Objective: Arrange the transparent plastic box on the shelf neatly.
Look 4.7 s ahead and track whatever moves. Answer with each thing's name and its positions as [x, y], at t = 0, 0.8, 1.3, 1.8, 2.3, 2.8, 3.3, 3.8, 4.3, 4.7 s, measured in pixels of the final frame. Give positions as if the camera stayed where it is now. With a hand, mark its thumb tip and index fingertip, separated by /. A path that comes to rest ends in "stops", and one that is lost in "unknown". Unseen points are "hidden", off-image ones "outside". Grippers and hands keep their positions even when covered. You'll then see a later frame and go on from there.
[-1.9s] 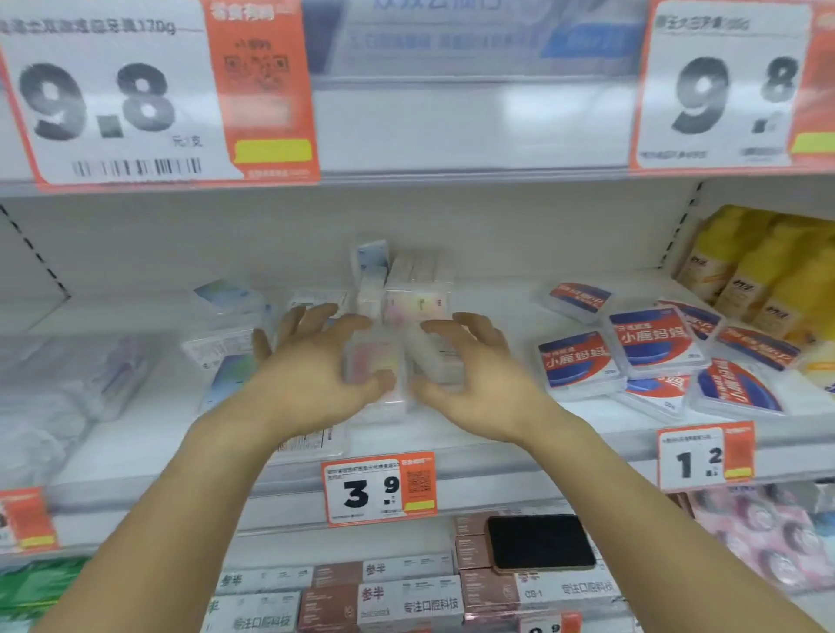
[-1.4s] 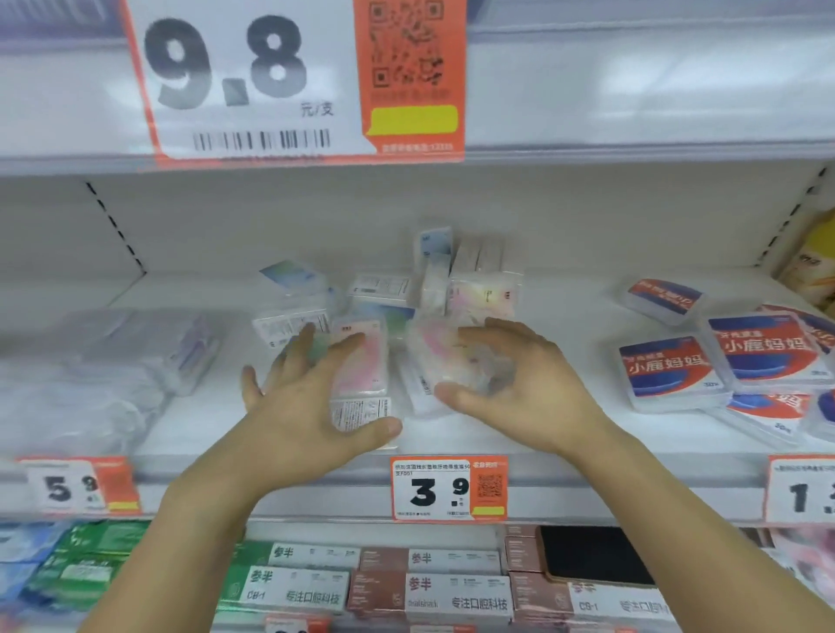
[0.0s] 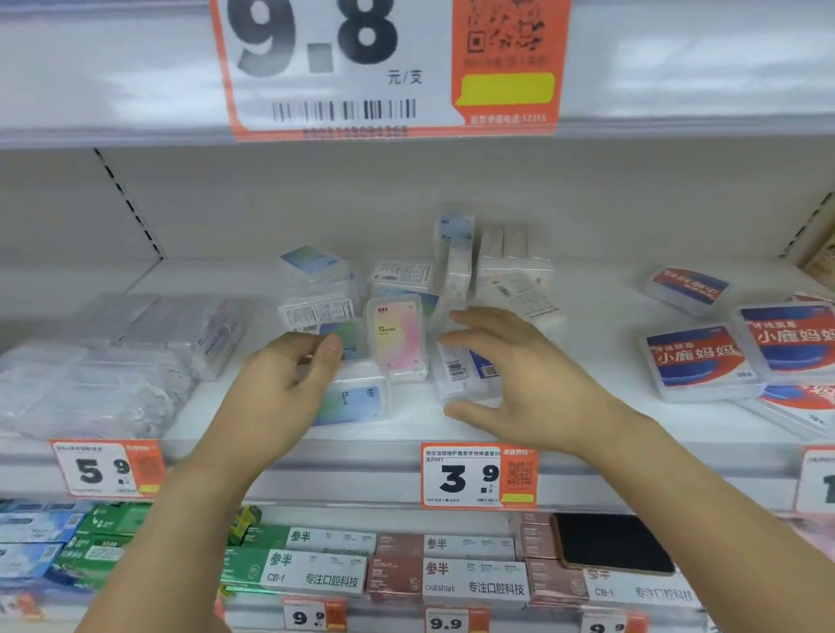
clear floss box with pink label: [519, 300] [519, 300] [521, 318] [523, 334] [522, 342] [527, 353] [527, 358] [518, 378] [534, 380] [557, 394]
clear floss box with pink label: hidden hidden hidden hidden [465, 320] [462, 320] [458, 344] [458, 344] [476, 350] [504, 365]
clear floss box with blue-green label: [342, 339] [342, 339] [342, 339] [342, 339] [342, 339] [342, 339] [334, 336] [360, 343] stops
floss box with red and blue label: [467, 369] [625, 369] [795, 300] [806, 353] stops
clear floss box with barcode label: [318, 311] [318, 311] [318, 311] [318, 311] [318, 311] [318, 311] [318, 311] [312, 306] [360, 291] [370, 300]
clear floss box with blue-green label: [314, 264] [314, 264] [314, 264] [314, 264] [314, 264] [314, 264] [314, 264] [314, 264] [331, 250] [341, 249]
clear floss box with pink label: [514, 283] [514, 283] [514, 283] [514, 283] [519, 290] [529, 296] [517, 302] [519, 307] [515, 305] hidden
left hand: [336, 338]/[343, 358] [587, 327]/[570, 311] [574, 352]/[568, 317] [522, 374]/[517, 339] [517, 376]/[516, 344] [528, 380]/[517, 355] [350, 325]/[324, 314] [324, 293]/[305, 274] [379, 293]/[344, 257] [392, 294]/[368, 253]
right hand: [448, 402]/[438, 333] [610, 372]/[642, 306] [794, 283]/outside [574, 301]/[578, 261] [529, 303]/[516, 272] [515, 285]/[515, 238] [485, 261]/[492, 230] [496, 333]/[547, 271] [484, 335]/[524, 261] [377, 276]/[376, 238]

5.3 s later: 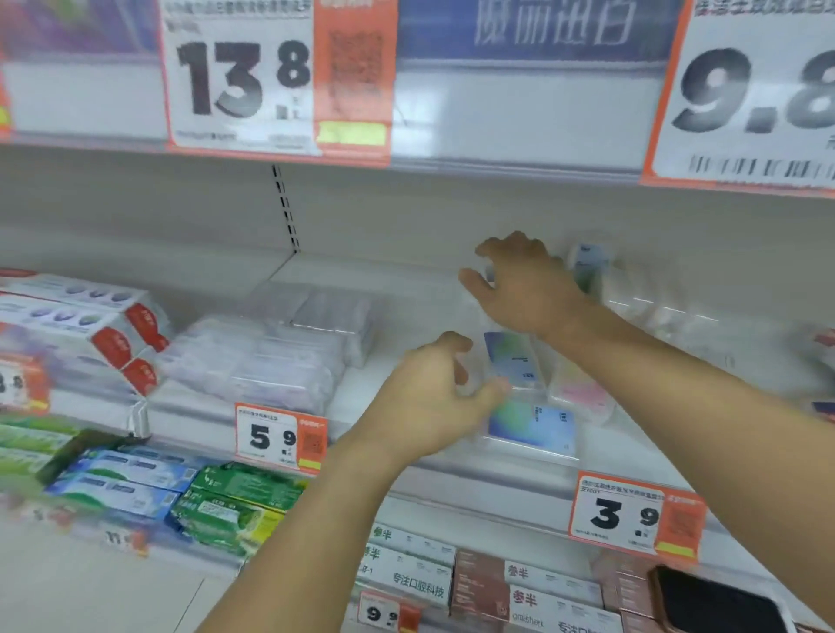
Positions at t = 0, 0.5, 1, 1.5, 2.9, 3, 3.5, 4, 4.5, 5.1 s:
row of clear floss boxes with purple labels: [215, 355] [252, 364] [226, 358] [248, 366] [183, 368] stops
row of clear floss boxes with purple labels: [294, 372] [309, 369] [327, 354] [343, 358] [323, 383] stops
clear floss box with purple label: [337, 320] [337, 320] [337, 320] [337, 320] [329, 285] [303, 288] [242, 317] [288, 300] [323, 320] [317, 318]
left hand: [509, 378]/[479, 348] [192, 389]/[216, 337] [232, 402]/[202, 332] [218, 381]/[220, 338] [202, 337]/[193, 308] [220, 327]/[209, 300] [283, 321]/[259, 269] [257, 255]/[291, 295] [300, 302]/[278, 267] [283, 255]/[260, 252]
right hand: [466, 274]/[482, 256] [263, 410]/[270, 336] [309, 361]/[316, 327] [332, 352]/[331, 329] [340, 292]/[353, 238] [343, 320]/[333, 236] [267, 286]/[313, 297] [322, 252]/[317, 284] [323, 294]/[369, 283] [321, 303]/[348, 282]

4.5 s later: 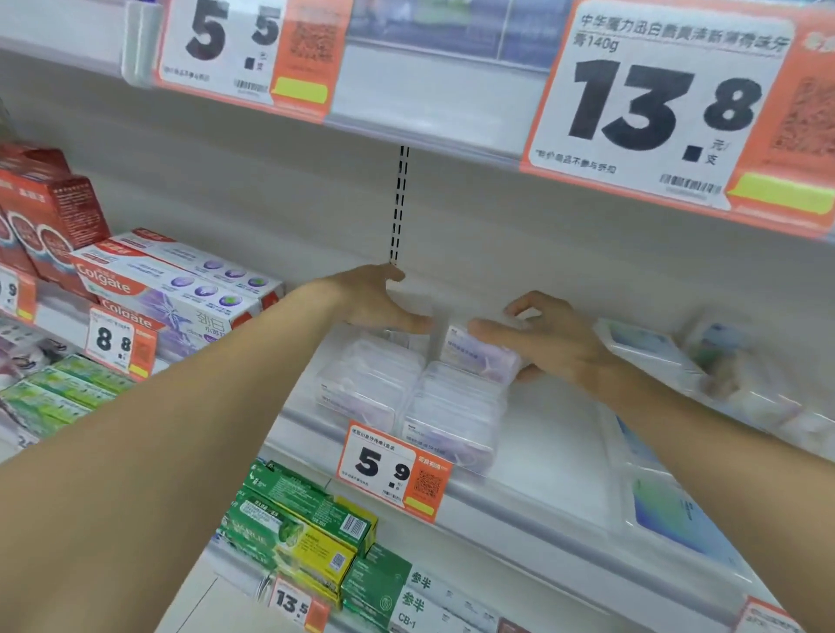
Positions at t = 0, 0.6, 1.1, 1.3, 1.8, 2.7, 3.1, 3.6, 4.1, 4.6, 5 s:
clear floss box with blue-green label: [681, 522] [681, 522] [681, 522] [681, 522] [681, 522] [681, 522] [681, 522] [681, 522] [681, 522] [746, 551] [766, 518]
clear floss box with purple label: [407, 326] [393, 327] [409, 269] [410, 276] [421, 256] [411, 325] [407, 328] [404, 326] [397, 325] stops
left hand: [437, 324]/[404, 281] [420, 271]/[386, 262] [431, 239]/[390, 243] [434, 235]/[428, 257] [411, 227]/[410, 237] [396, 308]/[420, 292] [420, 327]/[412, 292] [419, 329]/[387, 296] [405, 302]/[391, 267] [706, 505]/[696, 476] [769, 541]/[723, 470]
right hand: [470, 323]/[501, 318] [455, 329]/[475, 311] [467, 284]/[481, 240] [392, 320]/[410, 214] [420, 229]/[428, 244] [474, 327]/[473, 313] [465, 354]/[475, 322] [472, 369]/[504, 330] [505, 320]/[562, 313] outside/[819, 504] outside/[829, 522]

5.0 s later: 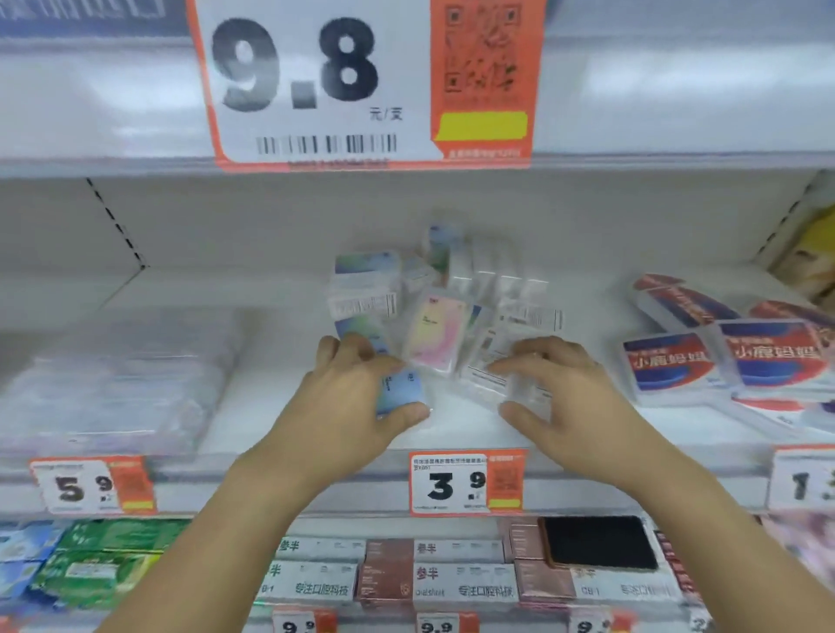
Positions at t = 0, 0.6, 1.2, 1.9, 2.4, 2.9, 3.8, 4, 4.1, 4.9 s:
clear floss box with pink label: [532, 392] [566, 401] [563, 386] [583, 363] [579, 394] [583, 412] [595, 417] stops
clear floss box with pink label: [492, 359] [510, 360] [470, 389] [478, 376] [501, 391] [513, 411] stops
clear floss box with blue-green label: [402, 390] [370, 405] [370, 405] [370, 405] [370, 405] [370, 405] [361, 407] [339, 408] [338, 412] [368, 353]
clear floss box with blue-green label: [361, 333] [361, 333] [361, 333] [361, 333] [361, 333] [361, 333] [361, 333] [361, 333] [361, 333] [325, 354]
left hand: [430, 405]/[413, 358] [463, 381]/[437, 316] [476, 379]/[460, 330] [486, 365]/[466, 321] [508, 383]/[501, 345] [537, 388]/[534, 388] [377, 437]/[370, 369] [347, 419]/[346, 383] [317, 349]/[315, 357] [338, 366]/[330, 341]
right hand: [499, 410]/[489, 368] [564, 330]/[557, 373] [557, 377]/[567, 340] [588, 368]/[586, 343] [572, 399]/[595, 351] [595, 396]/[577, 393] [401, 445]/[369, 382] [351, 410]/[375, 375] [334, 409]/[373, 367] [391, 309]/[408, 298]

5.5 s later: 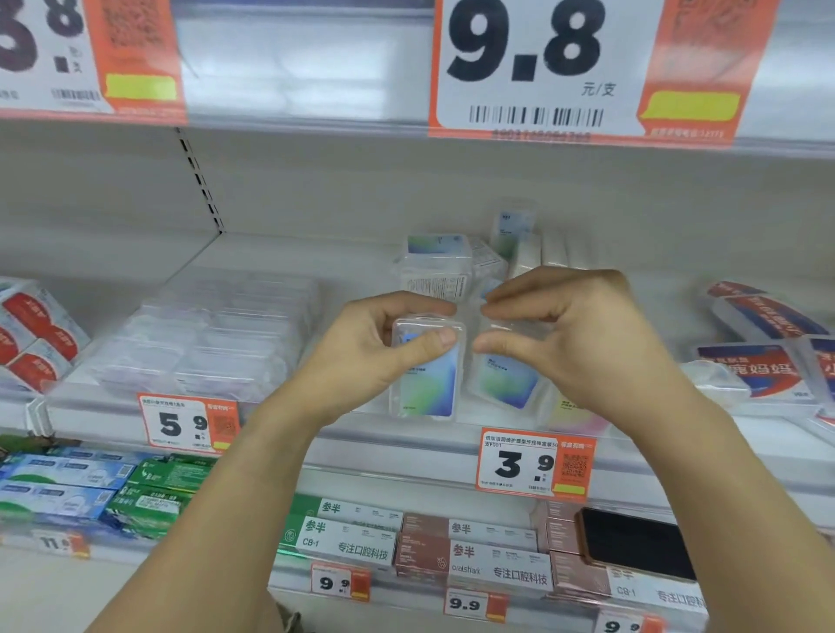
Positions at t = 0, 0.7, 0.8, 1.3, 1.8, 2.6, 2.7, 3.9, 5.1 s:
clear floss box with pink label: [511, 313] [511, 313] [511, 313] [511, 313] [549, 301] [645, 340] [619, 346] [593, 337] [570, 261]
clear floss box with blue-green label: [506, 372] [519, 391] stops
clear floss box with blue-green label: [427, 368] [442, 385] stops
clear floss box with blue-green label: hidden hidden hidden [496, 296] [496, 296] [520, 320] [511, 314] [515, 337] [514, 335]
clear floss box with pink label: [607, 314] [607, 314] [607, 314] [607, 314] [607, 314] hidden hidden [645, 285] [609, 325]
left hand: [452, 331]/[454, 309] [457, 368]/[472, 341] [455, 373]/[472, 347] [435, 325]/[449, 318] [490, 279]/[467, 299] [523, 325]/[504, 290] [514, 322]/[502, 276] [556, 302]/[509, 317] [574, 268]/[556, 234]
right hand: [472, 346]/[481, 314] [510, 407]/[499, 358] [511, 416]/[501, 364] [535, 302]/[539, 261] [542, 306]/[561, 295] [650, 329]/[618, 326] [626, 327]/[601, 329] [662, 231]/[665, 272] [614, 340]/[609, 314]

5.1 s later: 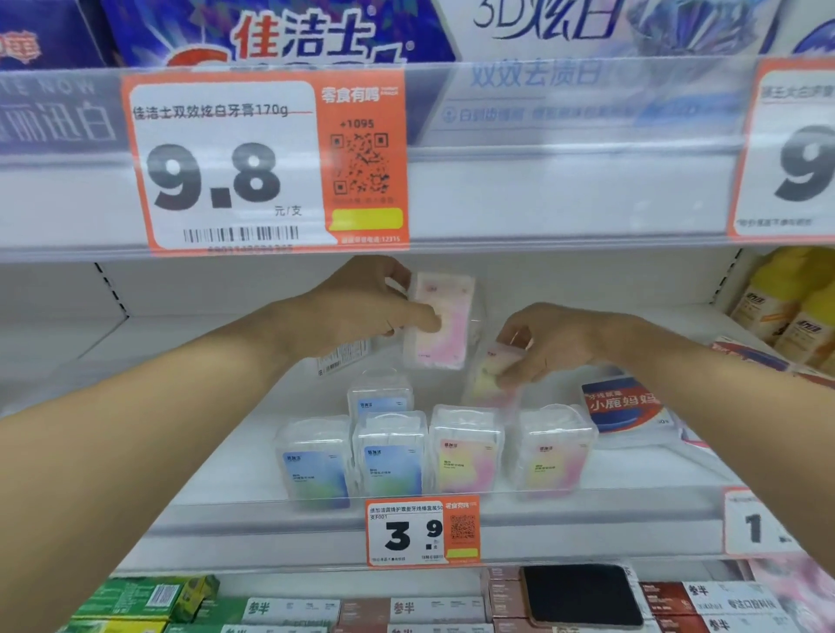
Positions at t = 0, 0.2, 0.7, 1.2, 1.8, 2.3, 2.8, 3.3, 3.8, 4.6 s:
clear floss box with pink label: [440, 320] [465, 341] [471, 400] [470, 398] [469, 397] [472, 398] [474, 399] [465, 402] stops
clear floss box with pink label: [552, 448] [552, 448] [552, 448] [546, 451] [539, 453] [537, 453] [534, 452] [547, 458] stops
clear floss box with pink label: [496, 375] [533, 375] [546, 398] [536, 398] [529, 398] [532, 398] [529, 398] [533, 409] stops
clear floss box with pink label: hidden hidden hidden [504, 328] [504, 328] [504, 328] [504, 328] hidden hidden [430, 347]
left hand: [437, 328]/[424, 297] [459, 357]/[468, 300] [491, 387]/[474, 390] [507, 418]/[481, 406] [489, 458]/[478, 418] [480, 453]/[478, 420] [501, 465]/[480, 424] [456, 331]/[460, 328] [351, 348]/[347, 319] [334, 355]/[308, 337]
right hand: [499, 389]/[499, 363] [532, 374]/[523, 340] [544, 389]/[529, 392] [559, 479]/[529, 409] [546, 483]/[515, 412] [538, 491]/[514, 414] [527, 486]/[504, 414] [472, 341]/[479, 337] [413, 334]/[419, 314] [422, 329]/[425, 314]

